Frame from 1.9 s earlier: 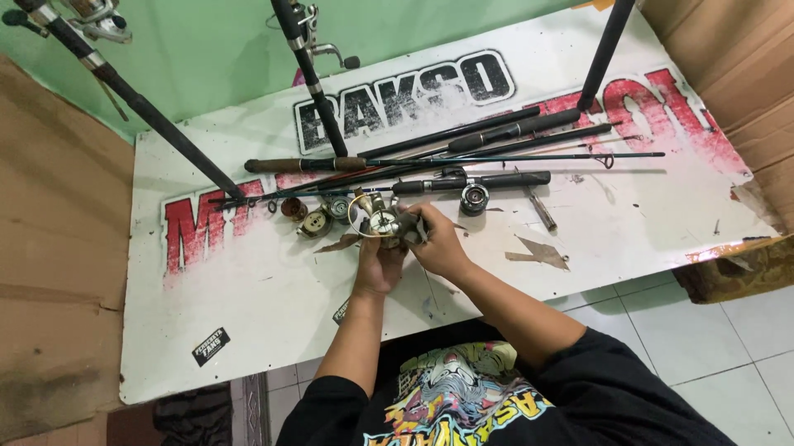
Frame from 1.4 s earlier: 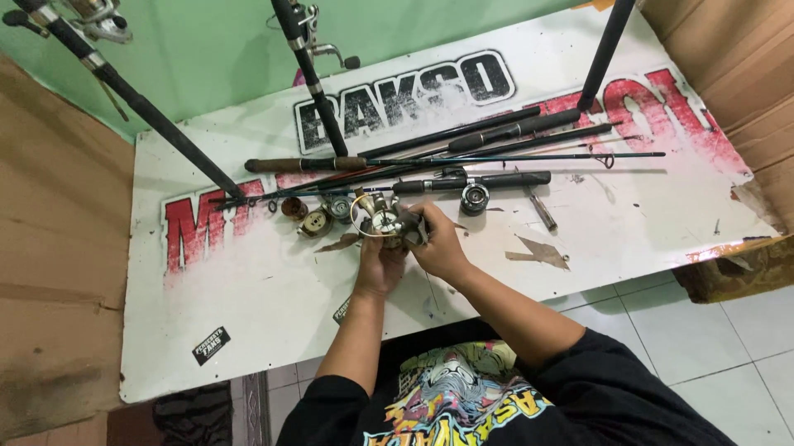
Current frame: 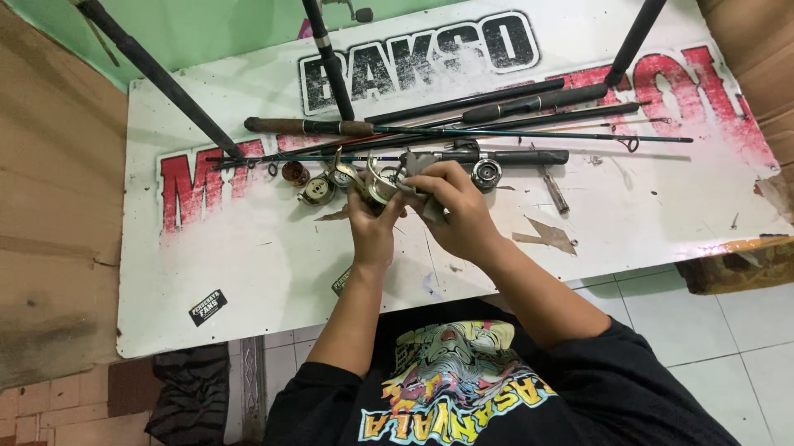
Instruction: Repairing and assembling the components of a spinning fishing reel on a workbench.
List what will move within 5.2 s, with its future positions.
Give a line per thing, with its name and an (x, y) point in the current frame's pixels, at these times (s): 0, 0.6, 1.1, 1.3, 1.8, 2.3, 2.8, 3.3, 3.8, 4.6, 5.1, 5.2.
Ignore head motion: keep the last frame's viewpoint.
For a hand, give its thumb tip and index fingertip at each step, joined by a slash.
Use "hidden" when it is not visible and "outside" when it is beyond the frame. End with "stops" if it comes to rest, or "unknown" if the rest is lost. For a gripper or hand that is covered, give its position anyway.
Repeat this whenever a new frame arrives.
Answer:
silver spinning reel body: (382, 187) (414, 199) (400, 185) (400, 192) (397, 198) stops
gray cleaning cloth: (422, 177) (453, 167) (447, 178) (426, 185) (419, 191) (424, 191) (424, 191) (429, 192) (418, 192) (425, 194) (424, 193) (434, 187)
left hand: (402, 193)/(375, 176) (419, 218)/(403, 193) (394, 187)/(388, 183) (399, 186)/(398, 178) (391, 196)/(396, 190) (400, 198)/(398, 188) (402, 202)/(397, 197) (398, 202)/(394, 196) (398, 201)/(388, 188) (400, 199)/(393, 184) stops
right hand: (406, 194)/(406, 179) (435, 169)/(437, 162) (437, 185)/(438, 162) (426, 213)/(413, 184) (418, 215)/(408, 197) (418, 202)/(414, 190) (418, 208)/(412, 190) (422, 207)/(421, 188) (414, 205)/(411, 189) (419, 203)/(413, 186) (420, 210)/(417, 191) (431, 199)/(429, 180)

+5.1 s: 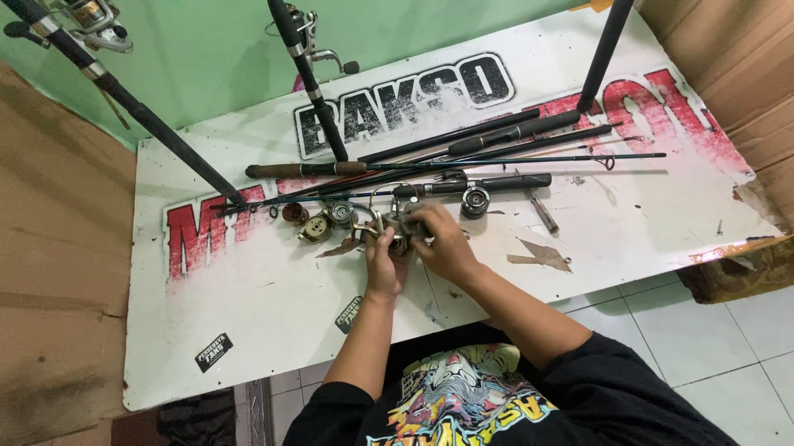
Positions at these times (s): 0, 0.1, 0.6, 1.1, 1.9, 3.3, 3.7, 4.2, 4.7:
left hand: (390, 228)/(384, 214) (393, 229)/(389, 216) (390, 230)/(387, 216) (388, 231)/(385, 215) (378, 226)/(386, 213) (372, 221)/(391, 210) (376, 223)/(395, 215) stops

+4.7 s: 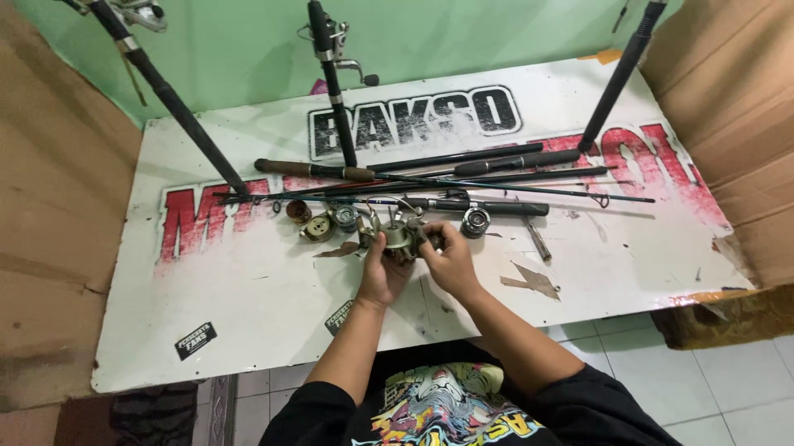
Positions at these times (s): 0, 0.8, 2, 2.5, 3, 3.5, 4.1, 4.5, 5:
gray cleaning cloth: (424, 235) (421, 238) (418, 235) (414, 237) (415, 236) (413, 231) (407, 235) (410, 229) (398, 235)
right hand: (421, 241)/(421, 232) (419, 243)/(417, 233) (415, 240)/(416, 229) (408, 243)/(408, 233) (410, 242)/(411, 235) (413, 234)/(412, 228) (406, 243)/(406, 235) (410, 234)/(409, 226) (400, 251)/(399, 238)

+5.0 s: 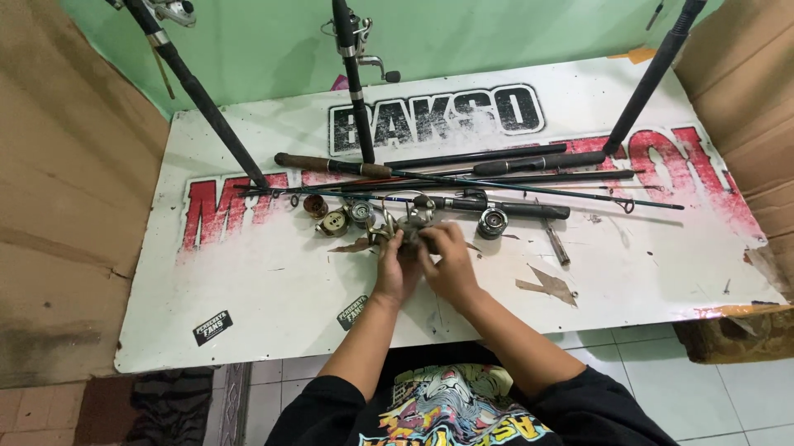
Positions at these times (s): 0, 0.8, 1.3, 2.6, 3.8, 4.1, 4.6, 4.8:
left hand: (404, 230)/(409, 224) (395, 231)/(399, 226) (388, 233)/(397, 228) (407, 234)/(409, 230) (393, 232)/(400, 229) (402, 235)/(398, 221) (414, 238)/(410, 224) (412, 241)/(412, 228)

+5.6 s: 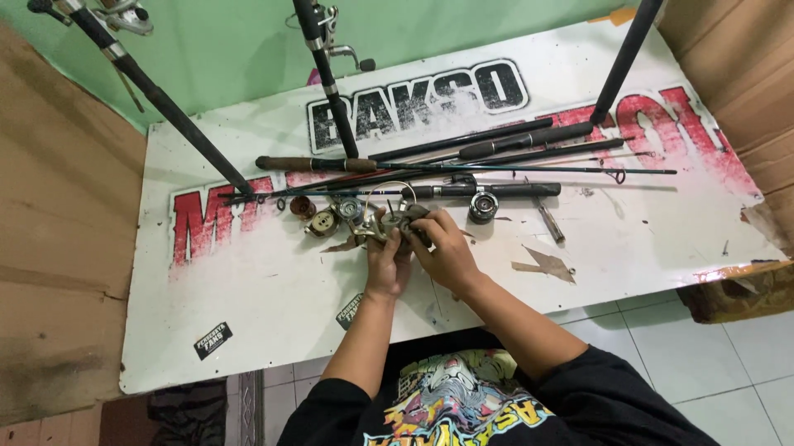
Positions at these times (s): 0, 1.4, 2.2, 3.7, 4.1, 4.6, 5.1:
left hand: (396, 232)/(384, 213) (402, 236)/(389, 215) (402, 237)/(388, 217) (405, 241)/(388, 218) (403, 238)/(387, 214) (401, 240)/(387, 217) (401, 244)/(393, 228)

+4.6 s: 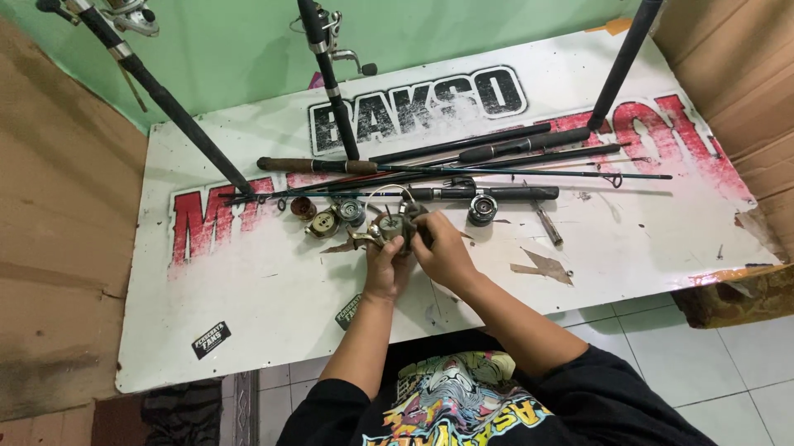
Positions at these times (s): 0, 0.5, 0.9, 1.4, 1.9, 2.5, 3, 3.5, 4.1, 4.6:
gray cleaning cloth: (416, 222) (416, 222) (409, 227) (413, 227) (401, 232) (405, 233) (407, 231) (408, 232) (413, 232) (410, 221)
left hand: (401, 240)/(387, 217) (401, 243)/(393, 228) (388, 234)/(395, 220) (378, 230)/(394, 221) (385, 228)/(397, 217) (385, 230)/(396, 222) (387, 229)/(401, 226) (388, 229)/(398, 226) (392, 234)/(399, 225) (395, 233)/(393, 226)

